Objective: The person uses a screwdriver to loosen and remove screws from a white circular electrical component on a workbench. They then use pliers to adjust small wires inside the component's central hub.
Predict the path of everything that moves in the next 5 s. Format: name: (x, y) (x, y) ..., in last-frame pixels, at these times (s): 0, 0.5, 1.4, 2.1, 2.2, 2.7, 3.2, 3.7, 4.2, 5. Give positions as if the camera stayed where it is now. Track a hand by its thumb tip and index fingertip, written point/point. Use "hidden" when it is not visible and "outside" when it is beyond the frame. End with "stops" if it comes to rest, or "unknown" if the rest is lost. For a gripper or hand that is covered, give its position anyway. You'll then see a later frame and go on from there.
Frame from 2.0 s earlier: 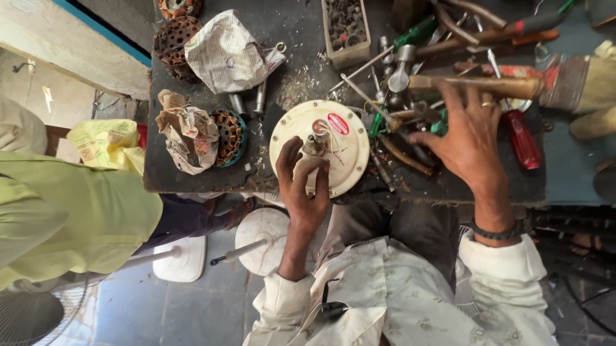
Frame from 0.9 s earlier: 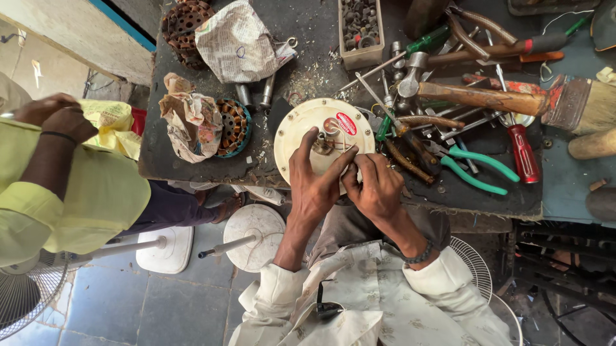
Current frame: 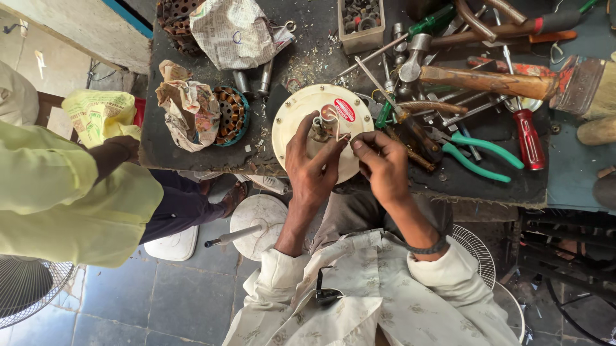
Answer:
small green-handled screwdriver: (385, 111) (385, 111) (385, 111) (385, 111) (385, 111) (385, 111) (385, 111) (391, 107) (383, 141) (364, 160)
left hand: (335, 150)/(341, 138) (326, 141)/(327, 127) (337, 148)/(343, 136) (340, 146)/(339, 136) (339, 145)/(339, 136) (335, 145)/(338, 137) (332, 144)/(316, 124) (335, 142)/(316, 99) (334, 139)/(308, 99) (332, 139)/(307, 100)
right hand: (358, 140)/(356, 142) (353, 146)/(357, 135) (353, 148)/(354, 139) (358, 146)/(351, 140) (358, 145)/(351, 141) (354, 142)/(354, 142) (379, 125)/(381, 125) (389, 132)/(385, 110) (413, 148)/(407, 140) (390, 170)/(386, 161)

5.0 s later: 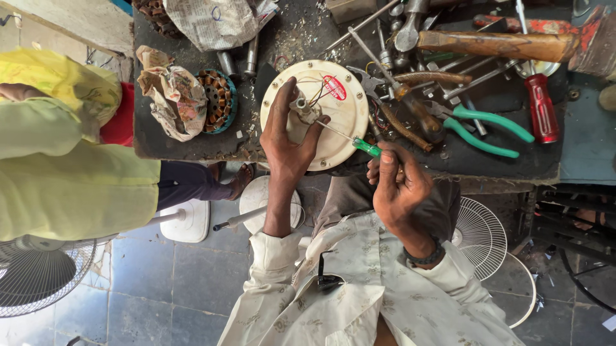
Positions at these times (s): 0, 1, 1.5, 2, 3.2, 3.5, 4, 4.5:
small green-handled screwdriver: (359, 143) (349, 148) (348, 147) (344, 149) (347, 143) stops
right hand: (387, 153)/(383, 143) (354, 156)/(357, 142) (348, 154)/(355, 140) (344, 149)/(347, 140) (346, 142)/(351, 142) (346, 140)/(352, 141) (346, 140)/(351, 140) (343, 144)/(350, 140)

